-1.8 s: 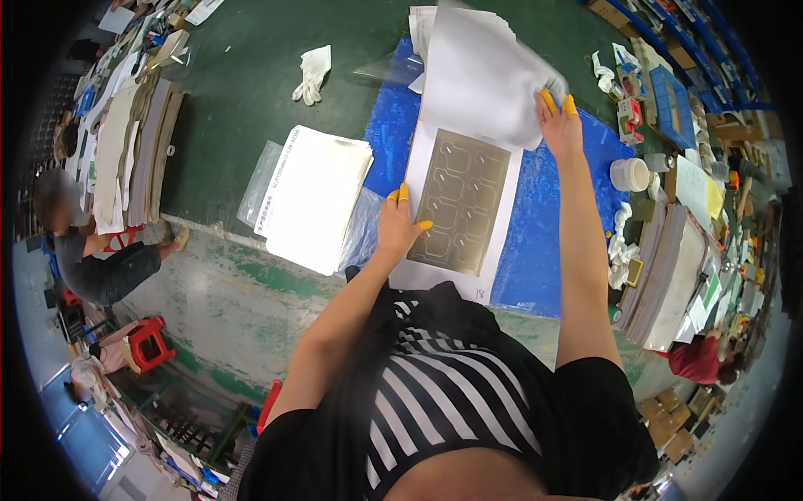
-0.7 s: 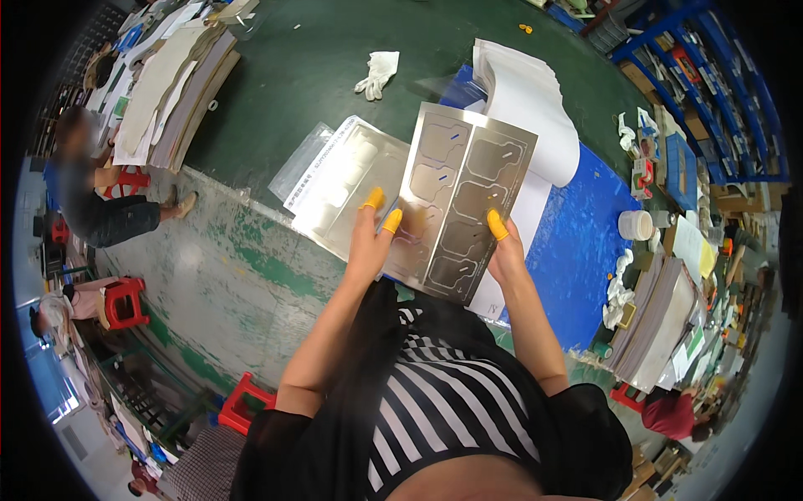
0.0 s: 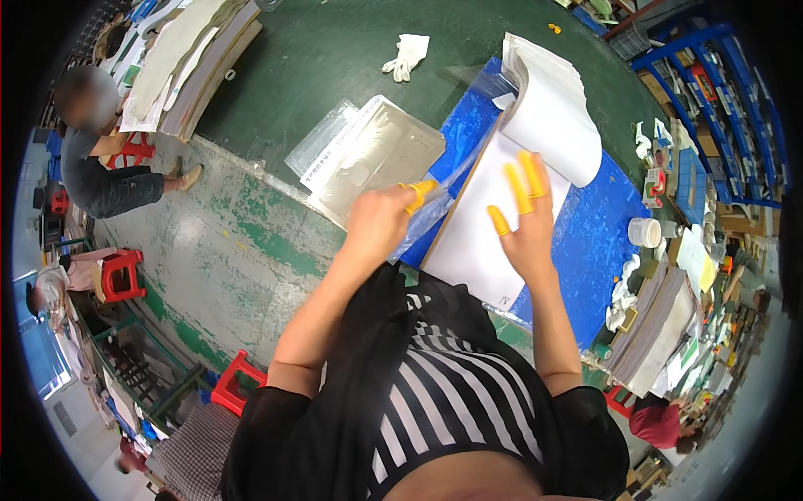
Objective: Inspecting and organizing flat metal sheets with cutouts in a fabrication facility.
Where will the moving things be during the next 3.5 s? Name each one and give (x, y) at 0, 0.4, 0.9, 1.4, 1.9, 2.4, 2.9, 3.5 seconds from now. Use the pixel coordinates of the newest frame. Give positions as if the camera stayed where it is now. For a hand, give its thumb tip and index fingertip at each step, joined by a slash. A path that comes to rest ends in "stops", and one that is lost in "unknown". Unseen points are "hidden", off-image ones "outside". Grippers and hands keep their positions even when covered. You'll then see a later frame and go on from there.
metal sheet with cutouts: (449, 179) (437, 196) (411, 172) (383, 173) stops
metal sheet with cutouts: hidden hidden hidden hidden hidden (494, 247) (494, 247) (478, 213)
left hand: (406, 209)/(415, 200) (420, 193)/(421, 167) (366, 183)/(366, 176) (338, 167)/(340, 160) (336, 169)/(336, 159) (421, 200)/(427, 190) (461, 225)/(454, 196) (439, 204)/(440, 194)
right hand: (508, 200)/(527, 159) (476, 207)/(472, 195) (450, 194)/(456, 178) (402, 207)/(407, 190) (514, 242)/(525, 225) (581, 216)/(585, 214) (615, 150)/(613, 140) (511, 237)/(507, 220)

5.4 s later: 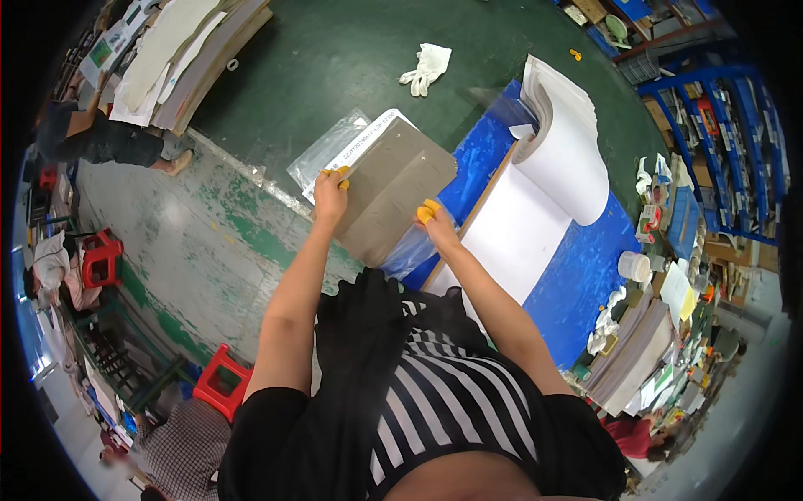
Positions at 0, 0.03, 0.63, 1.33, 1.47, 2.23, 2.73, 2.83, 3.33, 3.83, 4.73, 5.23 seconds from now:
metal sheet with cutouts: hidden hidden hidden (512, 242) (512, 242) (514, 218) (491, 237) (488, 248) (440, 263) (418, 208) (395, 189) (397, 192)
pad of white paper pages: (542, 190) (542, 190) (539, 194) (545, 193) (542, 192) (572, 217) (572, 217) (572, 217) (572, 217) (572, 217) (572, 217) (546, 200)
left hand: (344, 182)/(342, 174) (344, 182)/(342, 174) (343, 188)/(342, 177) (479, 246)/(472, 216) (471, 248)/(462, 216) (488, 297)/(501, 275) (410, 234)/(411, 212) (422, 241)/(428, 218) (414, 256)/(418, 252) (381, 217)/(382, 204) (345, 185)/(346, 175) (384, 203)/(385, 195)
right hand: (423, 212)/(423, 202) (426, 214)/(426, 203) (520, 284)/(535, 277) (621, 190)/(614, 179) (613, 197)/(608, 185) (528, 235)/(513, 221) (532, 236)/(514, 223) (522, 235)/(508, 226) (461, 262)/(461, 244) (459, 222)/(458, 211) (445, 225)/(451, 206) (522, 283)/(532, 277)

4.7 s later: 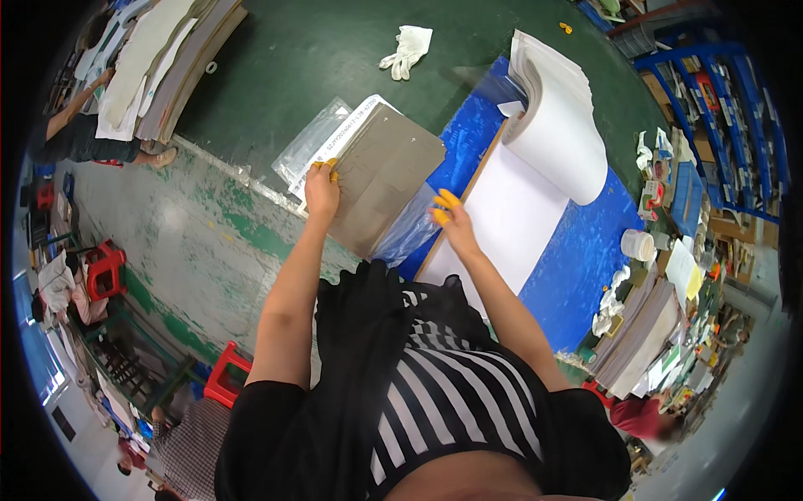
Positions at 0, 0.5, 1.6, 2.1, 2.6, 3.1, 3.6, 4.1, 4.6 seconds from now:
metal sheet with cutouts: hidden hidden (477, 216) (493, 189) (466, 204) (430, 185) (394, 163) (419, 201) (381, 176)
left hand: (330, 177)/(331, 167) (371, 193)/(371, 184) (438, 220)/(438, 211) (463, 260)/(468, 233) (377, 208)/(387, 194) (436, 246)/(434, 233) (344, 207)/(354, 189) (376, 206)/(373, 191) (339, 172)/(337, 167)
right hand: (436, 211)/(441, 191) (520, 265)/(531, 259) (516, 231)/(526, 212) (527, 221)/(520, 204) (531, 220)/(521, 207) (482, 236)/(467, 225) (486, 205)/(495, 175) (462, 195)/(466, 178) (417, 205)/(422, 183)

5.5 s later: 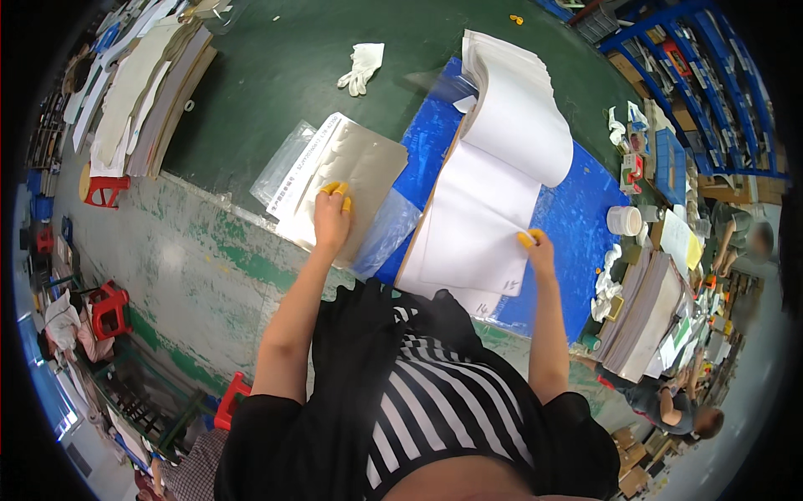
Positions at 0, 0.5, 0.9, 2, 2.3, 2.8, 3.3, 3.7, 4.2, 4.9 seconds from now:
metal sheet with cutouts: hidden (482, 219) (454, 219) (441, 181) (386, 206) (354, 189) (351, 187) stops
metal sheet with cutouts: hidden hidden hidden hidden hidden hidden hidden (474, 233) (464, 218) (466, 203)
left hand: (341, 205)/(342, 194) (444, 231)/(431, 203) (400, 232)/(401, 221) (379, 221)/(384, 208) (340, 218)/(341, 207) (312, 200)/(308, 189) (350, 193)/(349, 182) (424, 222)/(424, 206) (414, 232)/(413, 212) (411, 236)/(402, 206)
right hand: (521, 236)/(525, 235) (591, 151)/(582, 137) (512, 218)/(513, 205) (478, 198)/(479, 185) (423, 209)/(429, 193) (416, 214)/(419, 195) (511, 253)/(522, 246) (587, 181)/(574, 170) (563, 181)/(561, 169) (488, 226)/(483, 209)

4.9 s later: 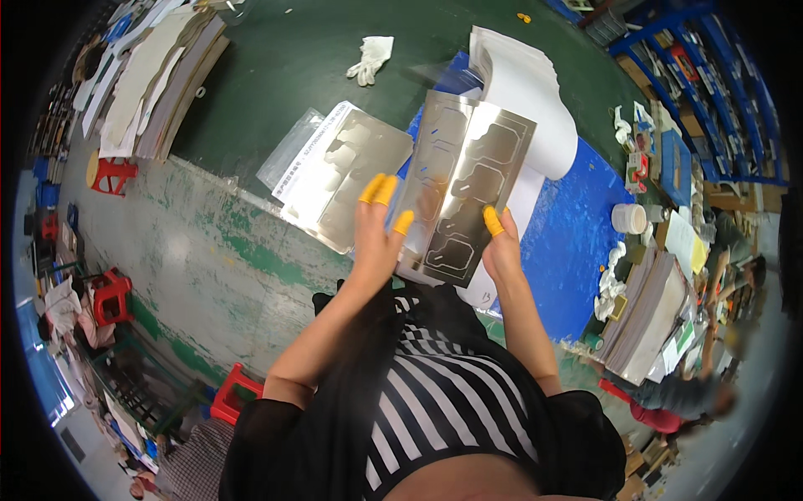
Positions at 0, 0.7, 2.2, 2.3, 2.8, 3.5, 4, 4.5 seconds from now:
metal sheet with cutouts: (465, 188) (370, 182) (344, 172) stops
metal sheet with cutouts: hidden hidden (481, 206) (478, 205) (466, 209) (440, 190) (392, 211) (437, 237)
pad of white paper pages: (521, 148) (521, 148) (510, 153) (507, 153) stops
left hand: (410, 219)/(402, 188) (324, 190)/(322, 175) (443, 228)/(434, 193) (435, 228)/(427, 195) (431, 243)/(437, 227) (379, 223)/(374, 205) (366, 213)/(369, 188) (382, 217)/(392, 197)
right hand: (488, 210)/(483, 195) (410, 205)/(415, 182) (593, 134)/(585, 122) (595, 151)/(595, 141) (480, 214)/(476, 204) (480, 199)/(476, 184) (482, 201)/(493, 185) (442, 215)/(435, 199)

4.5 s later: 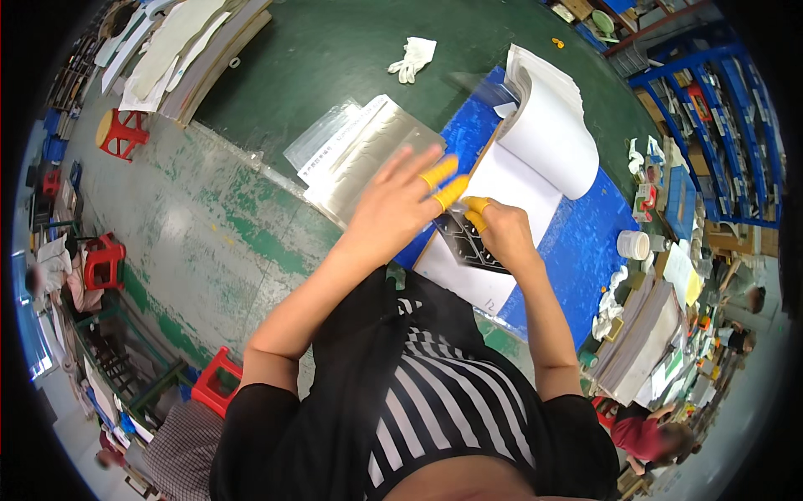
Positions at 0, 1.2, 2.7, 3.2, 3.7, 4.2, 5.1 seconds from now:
metal sheet with cutouts: (470, 235) (378, 170) (377, 159) (377, 159) hidden hidden hidden
metal sheet with cutouts: hidden hidden (474, 214) (427, 183) (380, 172) stops
left hand: (430, 206)/(444, 188) (334, 180)/(330, 170) (428, 225)/(430, 215) (365, 199)/(364, 188) (327, 185)/(327, 175) (396, 189)/(399, 179) (443, 221)/(444, 209)
right hand: (476, 216)/(472, 200) (483, 225)/(493, 206) (519, 240)/(517, 232) (452, 212)/(457, 203) (456, 225)/(461, 208) (521, 260)/(527, 255) (579, 202)/(582, 193)

